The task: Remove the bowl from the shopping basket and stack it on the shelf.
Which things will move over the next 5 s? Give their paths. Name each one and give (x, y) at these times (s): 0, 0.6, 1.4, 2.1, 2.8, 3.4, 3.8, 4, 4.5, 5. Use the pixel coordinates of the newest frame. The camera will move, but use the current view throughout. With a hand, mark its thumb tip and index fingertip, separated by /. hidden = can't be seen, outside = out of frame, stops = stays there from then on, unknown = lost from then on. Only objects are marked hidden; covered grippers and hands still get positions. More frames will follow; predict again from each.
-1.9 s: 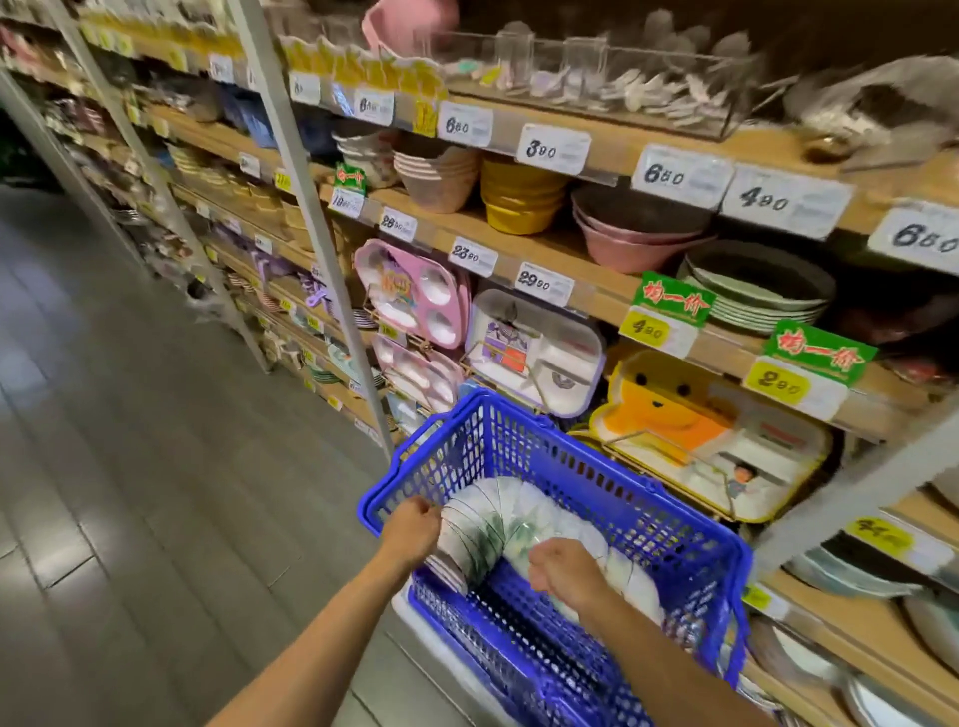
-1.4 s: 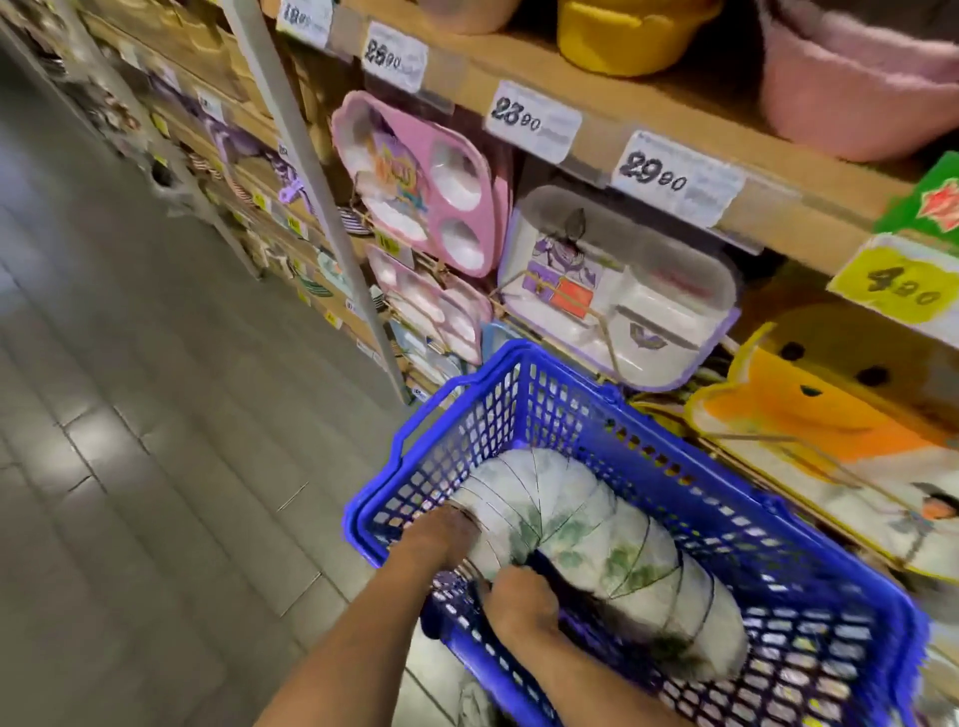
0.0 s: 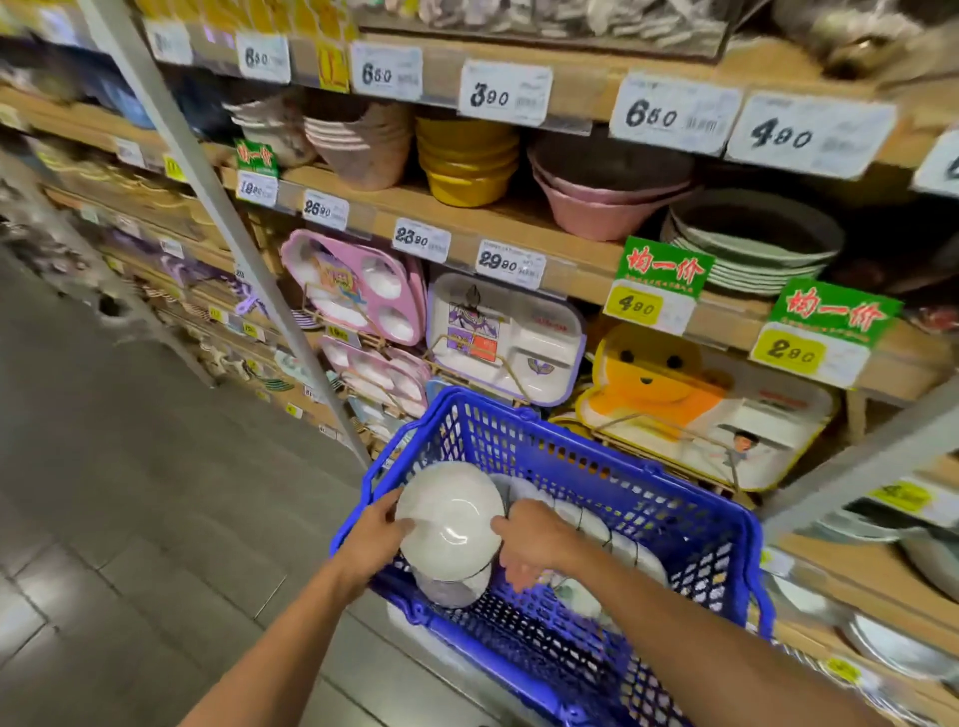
white lotus bowl with dark rim: (450, 520) (526, 382) outside outside outside outside outside outside outside hidden
left hand: (410, 527)/(422, 502) (475, 375)/(498, 349) unknown
right hand: (494, 523)/(507, 564) (614, 349)/(606, 359) unknown

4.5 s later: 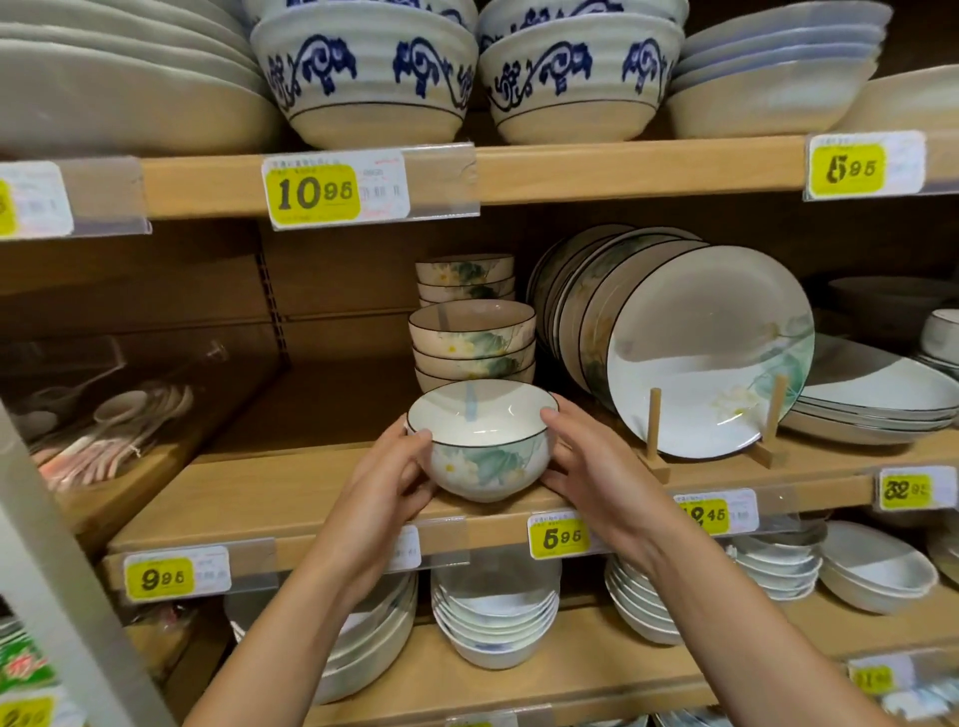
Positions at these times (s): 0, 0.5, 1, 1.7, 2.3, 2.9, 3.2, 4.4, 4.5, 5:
white lotus bowl with dark rim: (482, 438) (473, 291) (467, 277) (465, 308) (469, 315) (469, 315) (470, 311) (472, 294) (473, 292) (456, 269)
left hand: (431, 430)/(440, 407) (453, 324)/(438, 274) (452, 283)/(440, 259) (453, 315)/(445, 295) (451, 322)/(440, 299) (452, 322)/(437, 289) (454, 315)/(444, 283) (453, 298)/(447, 262) (454, 292)/(448, 257) (432, 261)/(417, 218)
right hand: (531, 415)/(524, 397) (491, 321)/(504, 279) (466, 286)/(499, 242) (461, 315)/(493, 284) (461, 322)/(505, 279) (462, 323)/(506, 284) (465, 317)/(507, 282) (472, 302)/(514, 262) (473, 299)/(519, 257) (464, 270)/(504, 212)

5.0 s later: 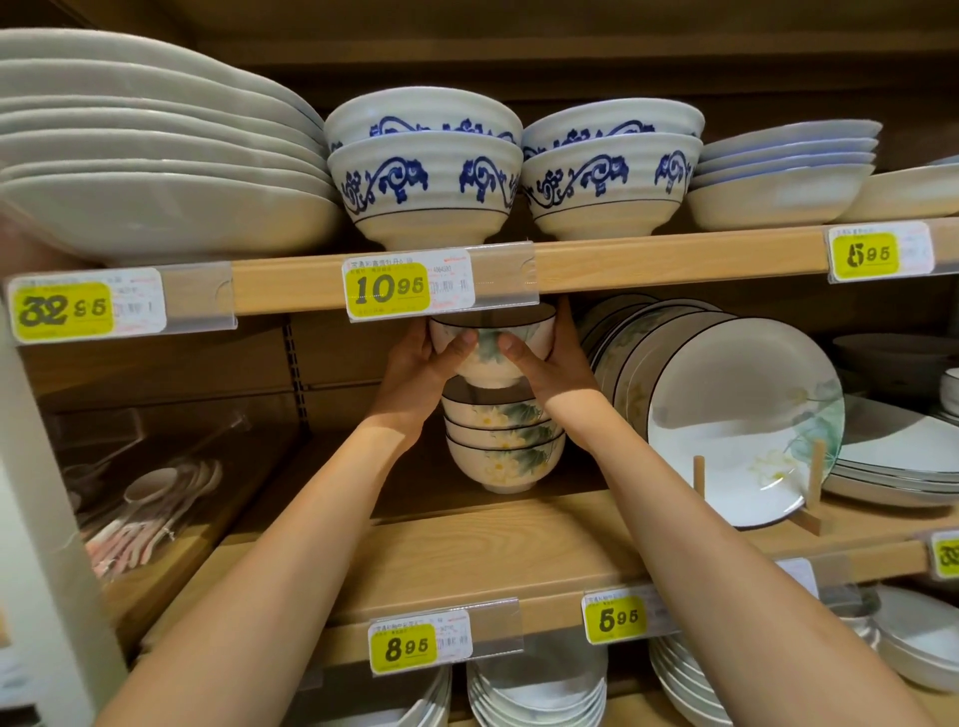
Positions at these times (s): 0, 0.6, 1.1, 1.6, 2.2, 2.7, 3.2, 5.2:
white lotus bowl with dark rim: (491, 342) (495, 397) (512, 512) stops
stack of three lotus bowls: (503, 438) (503, 438) (503, 438) (503, 438) (504, 413) (488, 415) (406, 440) (351, 452)
left hand: (472, 336)/(455, 296) (490, 382)/(459, 351) (523, 534)/(463, 448) (518, 538)/(434, 448) (478, 397)/(485, 408) (463, 396)/(477, 407) (363, 406)/(384, 420) unknown
right hand: (502, 344)/(536, 289) (521, 384)/(562, 342) (540, 532)/(576, 426) (551, 505)/(571, 423) (548, 374)/(566, 414) (519, 367)/(543, 399) (427, 386)/(452, 412) unknown

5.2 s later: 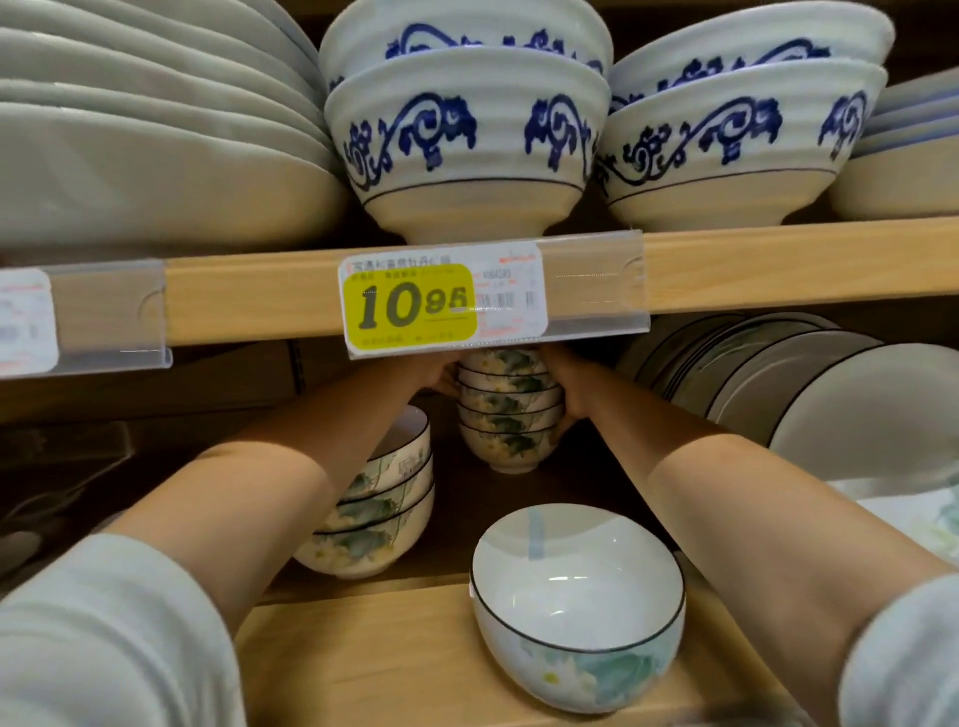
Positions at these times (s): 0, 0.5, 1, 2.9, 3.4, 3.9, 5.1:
pair of nested lotus bowls: hidden hidden (430, 364) hidden hidden (342, 375) (277, 621)
stack of three lotus bowls: hidden hidden (453, 429) (374, 389) stops

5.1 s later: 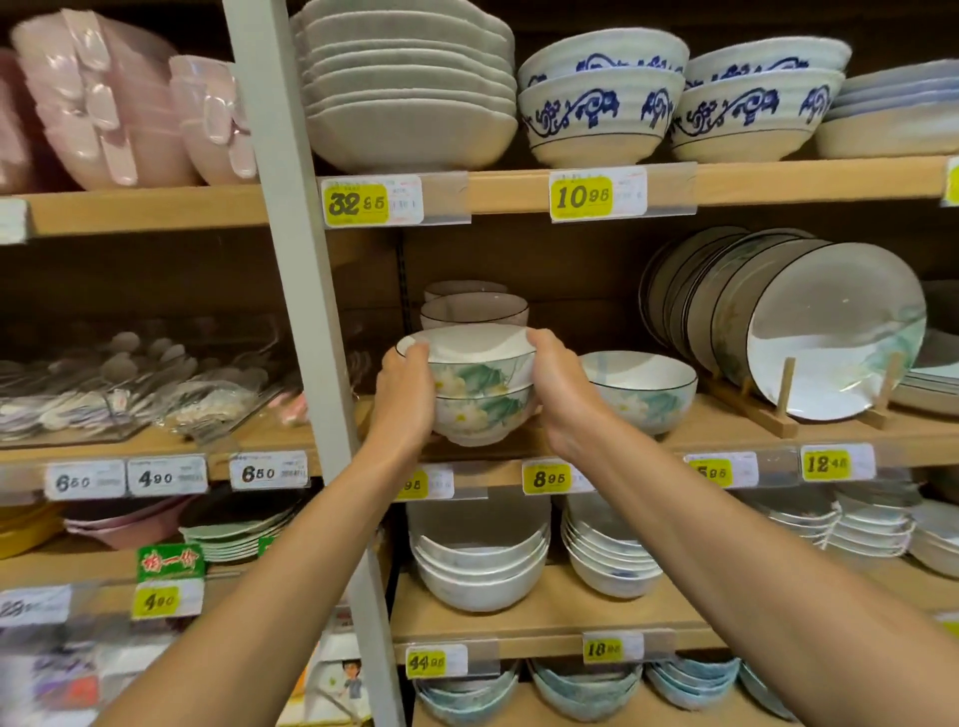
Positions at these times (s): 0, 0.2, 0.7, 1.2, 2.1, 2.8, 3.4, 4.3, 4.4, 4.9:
white lotus bowl with dark rim: (637, 391) (637, 391) (637, 391) (637, 391) (630, 392) (640, 383) (606, 359) (586, 323) stops
left hand: (418, 344)/(431, 341) (429, 365)/(433, 359) (424, 358)/(416, 355) (435, 357)/(408, 353) (594, 371)/(584, 358) (598, 364)/(587, 356) (575, 348)/(560, 359) (557, 317)/(559, 327) (553, 318)/(555, 329) (549, 315)/(547, 326)
right hand: (530, 339)/(509, 341) (533, 360)/(509, 364) (522, 342)/(509, 354) (508, 319)/(528, 323) (667, 373)/(659, 354) (675, 358)/(666, 347) (630, 349)/(620, 357) (617, 307)/(603, 326) (613, 307)/(600, 325) (612, 306)/(602, 317)

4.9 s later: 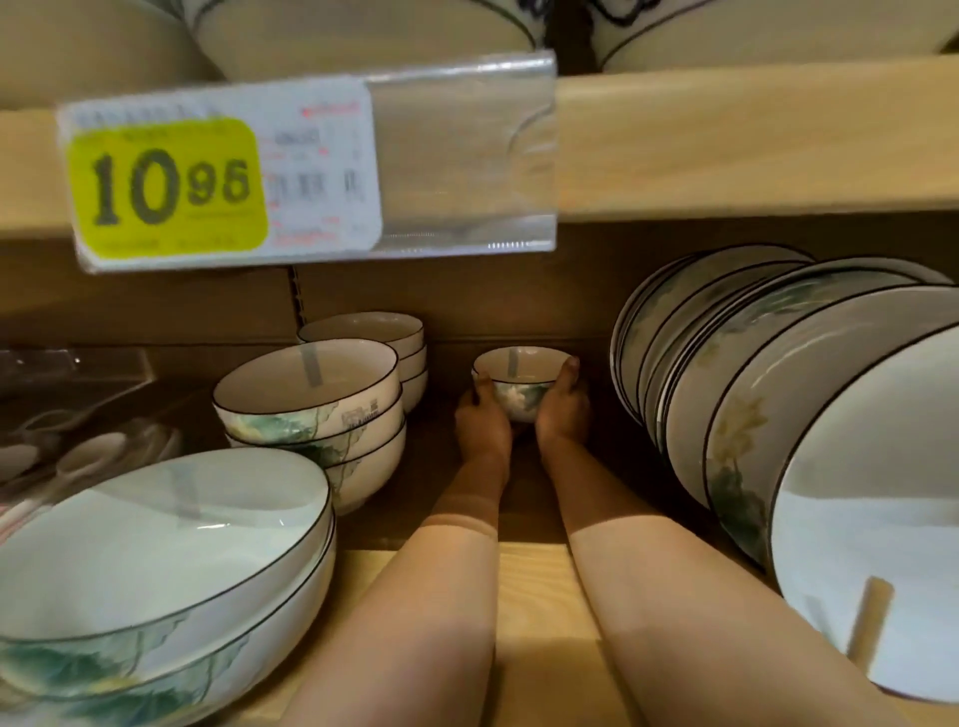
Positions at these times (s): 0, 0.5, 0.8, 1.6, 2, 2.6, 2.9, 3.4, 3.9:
left hand: (478, 373)/(485, 384) (470, 490)/(483, 494) outside unknown
right hand: (578, 361)/(570, 371) (565, 436)/(551, 452) outside outside outside outside outside outside outside

